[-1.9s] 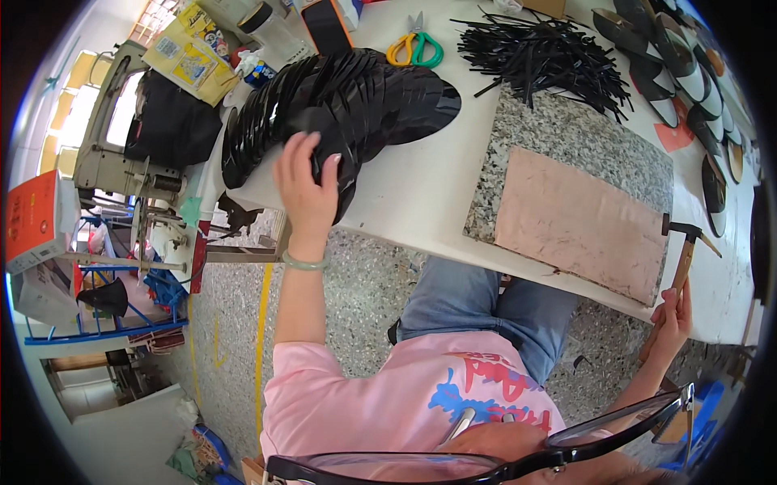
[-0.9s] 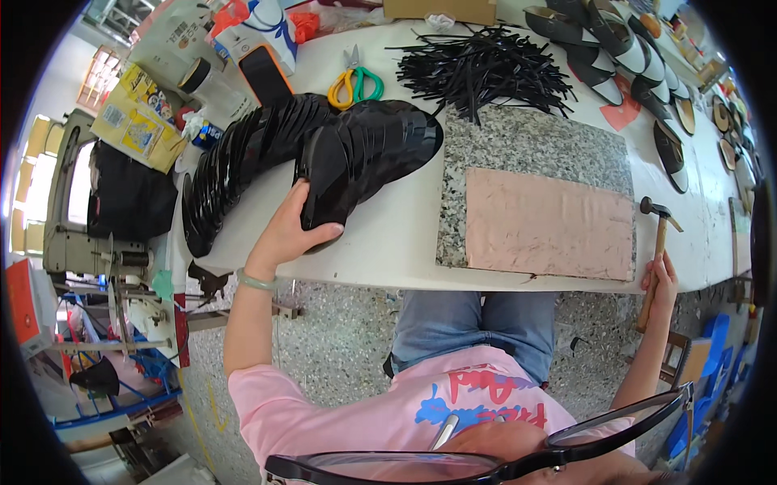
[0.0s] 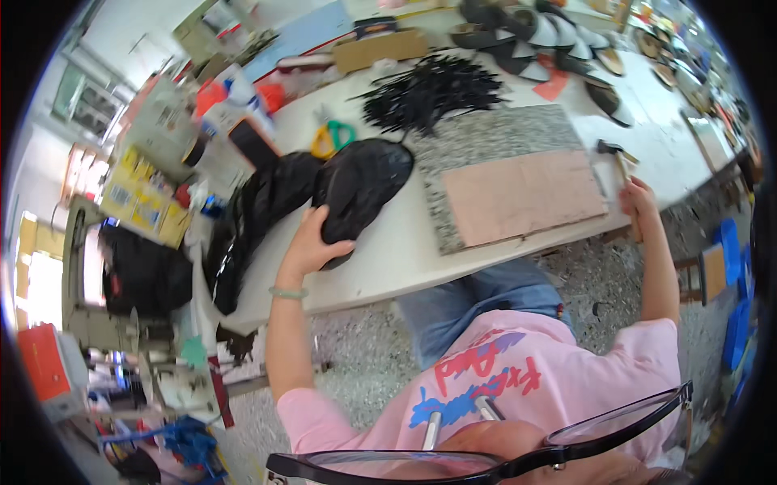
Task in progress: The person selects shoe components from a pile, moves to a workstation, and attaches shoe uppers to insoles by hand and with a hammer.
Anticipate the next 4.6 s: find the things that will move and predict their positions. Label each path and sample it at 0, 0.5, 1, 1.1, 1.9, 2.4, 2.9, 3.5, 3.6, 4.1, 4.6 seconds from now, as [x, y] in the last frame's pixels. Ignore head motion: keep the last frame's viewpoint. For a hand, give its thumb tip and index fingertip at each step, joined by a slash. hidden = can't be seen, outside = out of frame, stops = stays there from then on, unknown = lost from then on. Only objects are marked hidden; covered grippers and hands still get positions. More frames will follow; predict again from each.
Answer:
stack of glossy black shoe uppers: [358, 192] [355, 200] [346, 205] [347, 203] [341, 130] [335, 146] stops
wooden-handled hammer: [626, 177] [624, 159] stops
black and gray shoe upper with beige lining: hidden hidden hidden hidden hidden hidden [581, 77] [497, 154] [465, 137] [466, 163] [511, 181]
black and gray shoe upper with tan lining: [607, 102] [607, 102] [607, 102] [607, 102] [607, 102] [607, 102] [604, 98] [565, 158] [574, 150] [574, 93] [574, 93]
left hand: [351, 251]/[326, 211] [358, 268]/[328, 246] [364, 271]/[333, 247] [365, 272]/[336, 248] [371, 178]/[344, 161] [349, 207]/[336, 192] [477, 157]/[472, 140] [457, 124]/[448, 122] [425, 119]/[430, 127] [447, 156]/[412, 146] [465, 184]/[455, 175]
right hand: [626, 180]/[623, 176] [528, 154]/[525, 138] [348, 159]/[353, 154] [345, 158]/[351, 155] [414, 139]/[409, 132] [598, 118]/[599, 115] [593, 76]/[595, 74] [584, 149]/[559, 136] [603, 151]/[577, 124] [543, 143]/[541, 115] [476, 179]/[459, 178]

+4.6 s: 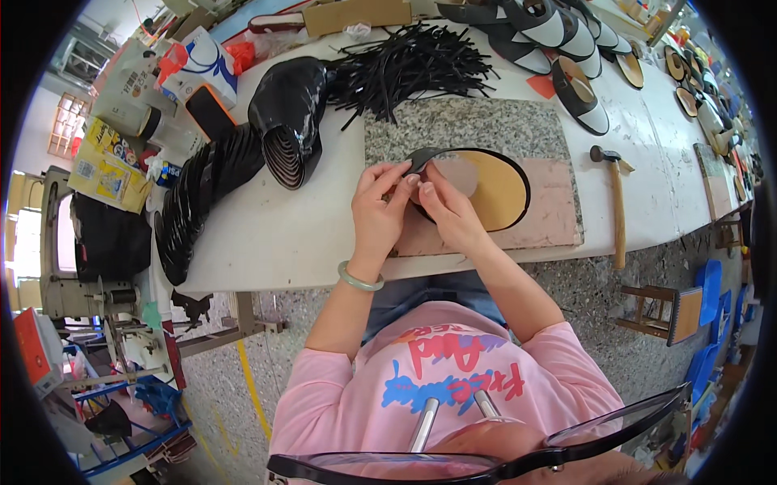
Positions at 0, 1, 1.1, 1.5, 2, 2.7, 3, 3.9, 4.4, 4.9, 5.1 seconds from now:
black and gray shoe upper with beige lining: [471, 188] [477, 209] [477, 213] [472, 203] [467, 186] [433, 186] [447, 214] [515, 239] [486, 178] [473, 165] [473, 166]
left hand: [416, 184]/[407, 170] [453, 224]/[459, 210] [467, 235]/[475, 215] [463, 222]/[471, 201] [425, 185]/[439, 168] [389, 209]/[396, 160] [365, 194]/[413, 168] [496, 241]/[480, 208] [449, 214]/[449, 212] [454, 204]/[437, 195] [456, 204]/[438, 193]
right hand: [427, 181]/[413, 172] [521, 175]/[492, 164] [522, 174]/[493, 165] [513, 170]/[485, 163] [522, 158]/[487, 147] [469, 222]/[465, 177] [474, 236]/[473, 207] [529, 237]/[519, 220] [489, 220]/[495, 217] [475, 204]/[489, 193] [474, 206]/[488, 194]

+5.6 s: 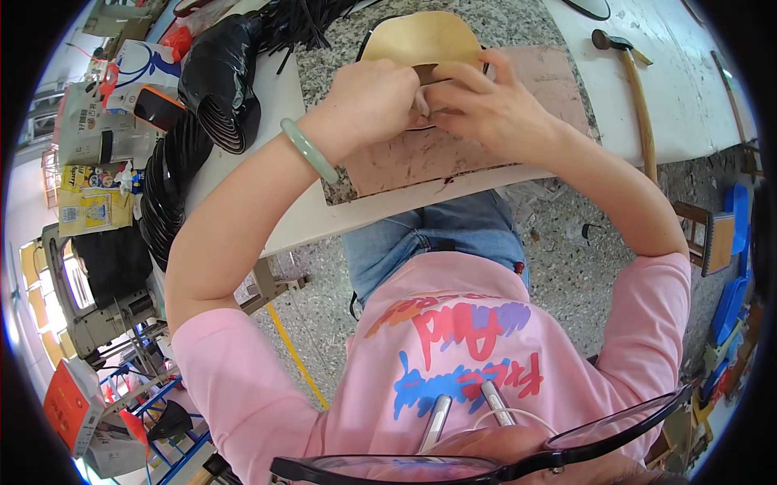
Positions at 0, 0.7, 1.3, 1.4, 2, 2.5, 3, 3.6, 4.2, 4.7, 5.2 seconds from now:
black and gray shoe upper with beige lining: [425, 58] [441, 71] [426, 47] [430, 51] [391, 48] [380, 48] [358, 78] [350, 85] [388, 54] [439, 98] [444, 107]
left hand: [410, 119]/[399, 111] [410, 135]/[403, 120] [421, 100]/[407, 95] [412, 99]/[401, 95] [390, 95]/[383, 93] [360, 106]/[378, 91] [369, 113]/[362, 104] [354, 115]/[349, 117] [287, 11]/outside [438, 132]/[416, 116] [401, 121]/[391, 121]
right hand: [461, 120]/[450, 114] [513, 135]/[496, 135] [479, 114]/[468, 106] [478, 119]/[464, 109] [450, 115]/[423, 100] [433, 120]/[417, 101] [441, 126]/[415, 105] [401, 127]/[389, 111] [439, 63]/[422, 71] [474, 113]/[453, 99] [489, 105]/[500, 104]

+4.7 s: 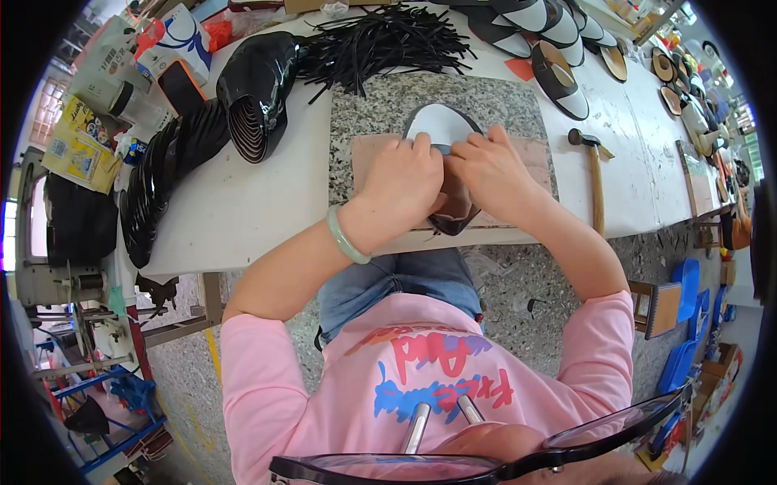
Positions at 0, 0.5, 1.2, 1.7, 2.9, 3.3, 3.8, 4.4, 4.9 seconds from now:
black and gray shoe upper with beige lining: [444, 164] [445, 171] [448, 185] [450, 187] [449, 188] [448, 200] [437, 189] stops
left hand: [437, 191]/[423, 173] [410, 175]/[402, 172] [446, 176]/[445, 157] [456, 171]/[430, 167] [431, 171]/[408, 161] [438, 178]/[437, 163] [428, 174]/[416, 165] [431, 165]/[409, 154] [416, 168]/[404, 152]
right hand: [468, 181]/[455, 167] [479, 177]/[488, 177] [465, 199]/[485, 186] [472, 186]/[492, 194] [469, 177]/[458, 150] [458, 180]/[459, 150] [458, 173]/[466, 166] [459, 171]/[466, 164] [457, 208]/[449, 180]

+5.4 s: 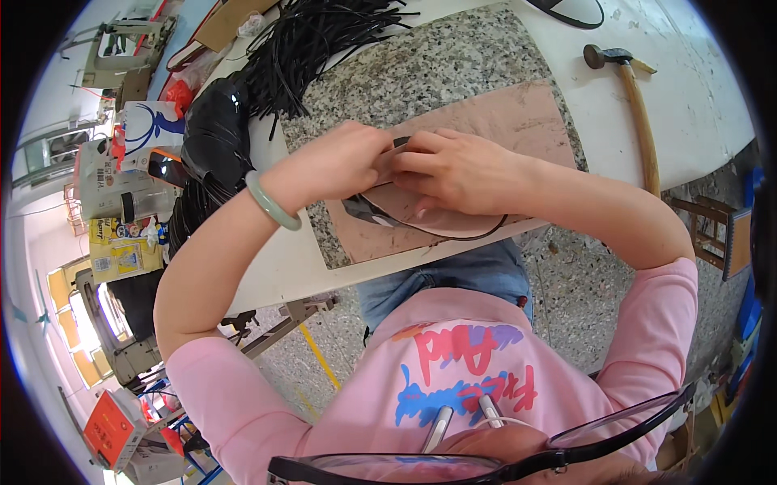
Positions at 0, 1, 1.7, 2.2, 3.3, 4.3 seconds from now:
black and gray shoe upper with beige lining: [419, 200] [417, 185] [414, 207] [428, 157] [389, 207] [328, 164]
left hand: [374, 174]/[379, 158] [357, 201]/[357, 160] [355, 180]/[363, 143] [363, 138]/[367, 112] [331, 168]/[320, 148] [324, 208]/[343, 213]
right hand: [424, 217]/[411, 184] [409, 189]/[389, 183] [401, 174]/[392, 165] [379, 161]/[369, 131] [362, 158]/[334, 132] [354, 199]/[347, 184]

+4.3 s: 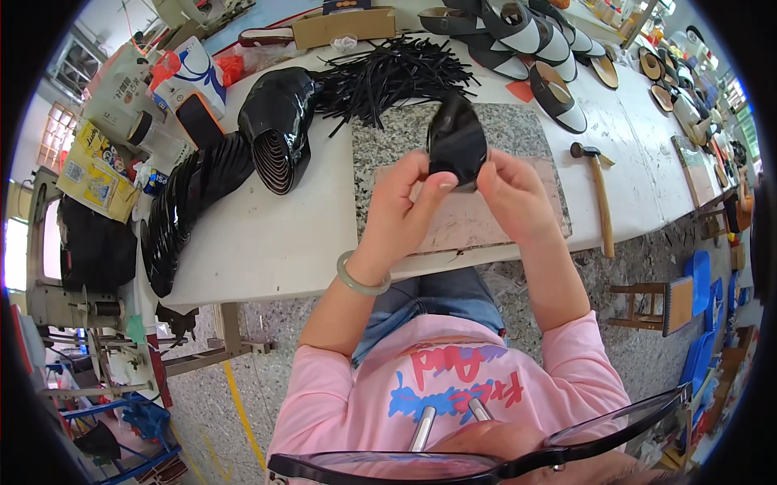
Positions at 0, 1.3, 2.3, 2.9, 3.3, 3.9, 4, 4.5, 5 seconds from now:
wooden-handled hammer: [602, 189] [602, 189] [540, 179] [544, 200] [518, 209] [463, 212] [465, 213] [434, 225] [411, 227]
black and gray shoe upper with beige lining: [456, 143] [482, 178] [473, 173] [485, 178] [481, 177] [368, 200] [372, 202] [349, 221] [355, 216]
left hand: [439, 172]/[438, 187] [443, 155]/[445, 147] [464, 146]/[465, 140] [469, 157]/[470, 147] [445, 173]/[449, 162] [379, 239]/[371, 218] [378, 246]/[368, 226] [350, 245]/[338, 236] [339, 244]/[339, 241]
right hand: [473, 168]/[456, 164] [504, 238]/[498, 197] [532, 185]/[525, 155] [538, 216]/[528, 183] [515, 218]/[502, 184] [471, 223]/[438, 197] [468, 223]/[435, 199] [443, 230]/[411, 210] [418, 235]/[389, 210]

